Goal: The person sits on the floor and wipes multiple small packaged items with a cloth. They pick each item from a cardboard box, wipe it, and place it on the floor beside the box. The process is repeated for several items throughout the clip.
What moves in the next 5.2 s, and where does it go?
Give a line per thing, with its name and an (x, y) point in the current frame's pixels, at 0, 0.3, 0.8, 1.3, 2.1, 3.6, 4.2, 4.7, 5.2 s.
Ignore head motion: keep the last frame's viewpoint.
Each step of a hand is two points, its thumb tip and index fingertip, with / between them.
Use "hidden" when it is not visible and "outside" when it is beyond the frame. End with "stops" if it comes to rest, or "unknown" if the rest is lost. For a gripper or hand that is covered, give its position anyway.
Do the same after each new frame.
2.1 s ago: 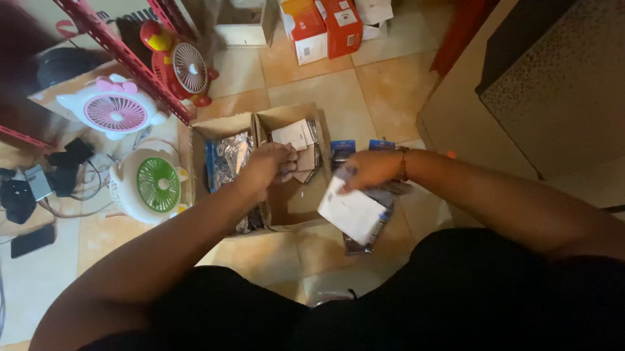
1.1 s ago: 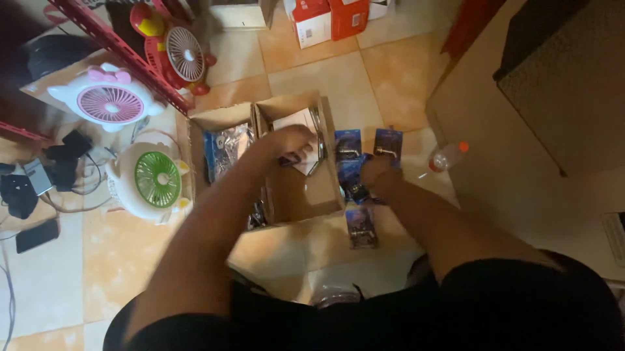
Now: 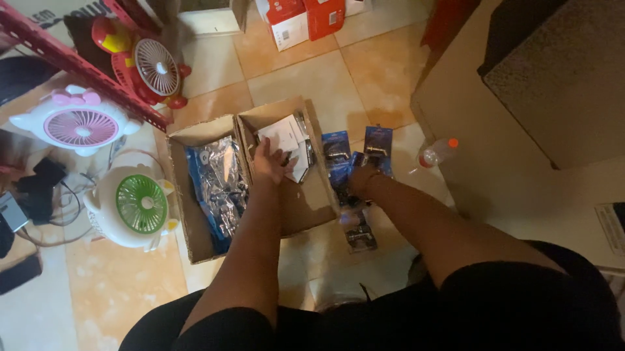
grey cloth: hidden hidden hidden (346, 112) (346, 237) (290, 248) (302, 252) (346, 219) (321, 243)
blue and white tap blister pack: (363, 168) (362, 166) (364, 177) (375, 202) stops
blue and white tap blister pack: (283, 136) (276, 134) (282, 132) (273, 114) (282, 161) (293, 172) (298, 173) (291, 196) (304, 210)
left hand: (261, 134)/(267, 138) (265, 128)/(279, 150) (268, 138)/(267, 136) (271, 114)/(254, 108) (237, 232)/(306, 147) (222, 160)/(294, 174) (245, 162)/(303, 172) (294, 189)/(328, 159) (262, 157)/(299, 172)
right hand: (354, 188)/(357, 185) (356, 186)/(361, 183) (352, 180)/(356, 179) (339, 116)/(347, 118) (310, 261)/(290, 251) (303, 229)/(263, 196) (309, 255)/(270, 224) (334, 230)/(320, 198) (306, 250)/(275, 222)

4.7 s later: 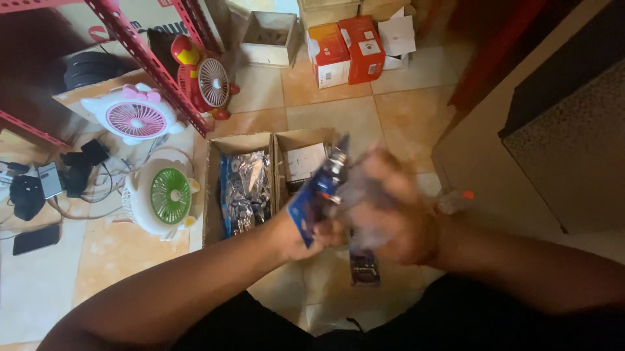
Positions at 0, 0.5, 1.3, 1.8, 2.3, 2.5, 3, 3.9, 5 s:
grey cloth: (365, 207) (342, 224) (341, 244) (344, 174) (312, 239) (338, 244) (366, 192) (419, 230) (420, 250)
blue and white tap blister pack: (320, 190) (327, 205) (314, 201) (337, 218) (345, 187) (333, 185) (325, 196) (392, 200) (399, 205)
left hand: (326, 183)/(355, 166) (303, 156)/(332, 171) (297, 166)/(329, 174) (313, 175)/(343, 180) (299, 154)/(300, 181) (297, 164)/(313, 186) (305, 170)/(324, 168) (318, 237)/(325, 224) (296, 209)/(310, 205)
right hand: (354, 216)/(349, 186) (328, 229)/(310, 200) (335, 244)/(307, 231) (347, 181)/(325, 149) (319, 215)/(298, 196) (333, 251)/(306, 232) (351, 195)/(353, 198) (396, 209)/(401, 211) (382, 228)/(389, 231)

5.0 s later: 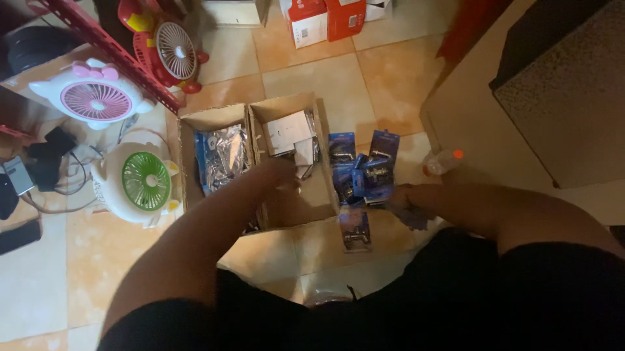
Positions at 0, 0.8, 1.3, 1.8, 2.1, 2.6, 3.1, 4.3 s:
grey cloth: (410, 214) (423, 217) (426, 200) (413, 184) (397, 189) (365, 144) (308, 138) (335, 99)
blue and white tap blister pack: (289, 131) (289, 131) (293, 125) (304, 144) (301, 162) (295, 161) (305, 166) (316, 154)
left hand: (281, 184)/(296, 179) (304, 158)/(299, 147) (300, 140)/(297, 128) (297, 145)/(294, 143) (296, 166)/(289, 156) (279, 173)/(283, 161) (287, 175)/(294, 151) (297, 179)/(305, 136)
right hand: (371, 195)/(379, 198) (388, 188)/(388, 195) (387, 181)/(389, 179) (386, 162)/(393, 166) (377, 173)/(387, 180) (380, 123)/(370, 130) (310, 153)/(299, 109) (346, 127)/(325, 94)

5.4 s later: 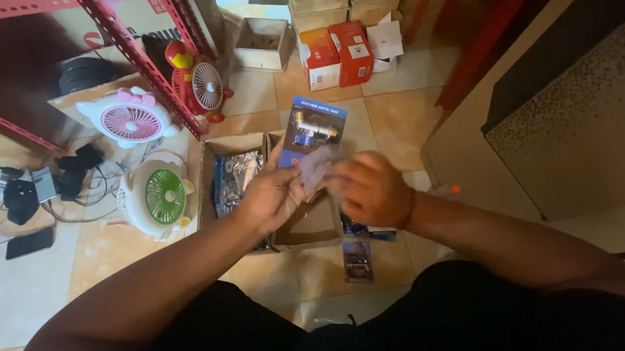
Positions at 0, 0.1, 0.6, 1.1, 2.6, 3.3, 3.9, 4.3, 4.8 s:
grey cloth: (316, 170) (309, 175) (360, 126) (365, 141) (328, 158) (319, 195) (328, 168) (311, 213) (329, 169)
blue and white tap blister pack: (312, 135) (319, 144) (338, 178) (330, 168) (326, 200) (300, 167) (326, 199) (308, 179) (311, 192)
left hand: (299, 162)/(299, 133) (302, 167)/(307, 142) (319, 187)/(329, 158) (310, 171)/(316, 165) (299, 152)/(349, 181) (256, 143)/(301, 146) (312, 147)/(337, 169) (274, 141)/(313, 166) (303, 148)/(329, 170)
right hand: (337, 190)/(323, 180) (330, 200)/(315, 190) (362, 143)/(356, 117) (364, 164)/(362, 139) (333, 178)/(324, 153) (332, 233)/(313, 212) (332, 181)/(329, 170) (318, 226)/(311, 216) (337, 185)/(331, 171)

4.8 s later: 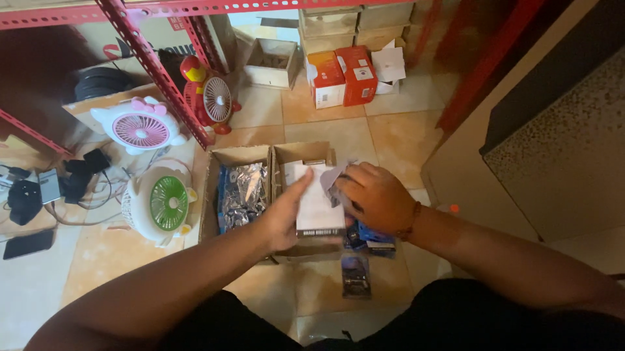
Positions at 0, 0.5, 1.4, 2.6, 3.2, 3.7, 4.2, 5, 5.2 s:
grey cloth: (335, 182) (339, 209) (399, 234) (411, 272) (408, 265) (406, 253) (391, 232) (313, 170) (310, 184)
blue and white tap blister pack: (318, 203) (303, 190) (380, 208) (378, 217) (378, 217) (378, 217) hidden hidden hidden
blue and white tap blister pack: (297, 171) (297, 171) (297, 171) (297, 171) (295, 166) (303, 146) (334, 135) (316, 207) (307, 210)
left hand: (312, 161)/(334, 184) (289, 169)/(301, 180) (310, 206)/(301, 212) (319, 218)/(322, 204) (308, 188)/(300, 176) (298, 156)/(295, 154) (300, 132)/(298, 121) (307, 197)/(303, 173) (313, 196)/(308, 171)
right hand: (341, 198)/(337, 185) (338, 224)/(335, 194) (385, 210)/(395, 220) (404, 250)/(395, 256) (390, 253)/(393, 252) (386, 243)/(381, 240) (382, 213)/(374, 211) (325, 223)/(314, 197) (339, 215)/(318, 193)

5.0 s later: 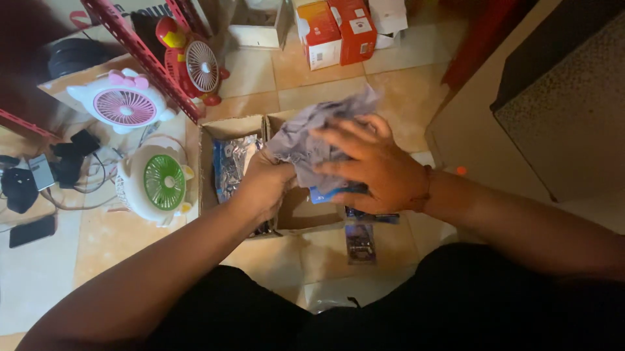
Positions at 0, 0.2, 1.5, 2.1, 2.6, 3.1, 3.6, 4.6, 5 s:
grey cloth: (314, 141) (311, 157) (335, 156) (311, 180) (346, 205) (344, 168) (344, 143) (316, 206) (305, 219)
blue and white tap blister pack: (320, 185) (316, 192) (310, 144) (337, 152) (325, 171) (320, 173) (297, 173) (287, 204) (339, 182)
left hand: (308, 169)/(302, 144) (315, 168)/(308, 142) (303, 164)/(305, 132) (306, 187)/(317, 158) (331, 196)/(335, 188) (310, 161)/(315, 156) (291, 155)/(325, 151) (304, 168)/(339, 174) (302, 181)/(311, 185)
right hand: (330, 199)/(316, 170) (345, 189)/(321, 167) (361, 147)/(333, 127) (325, 179)/(311, 170) (345, 153)/(340, 138) (369, 120)/(366, 122) (377, 155)/(376, 150) (335, 238)/(312, 235) (332, 248)/(306, 249)

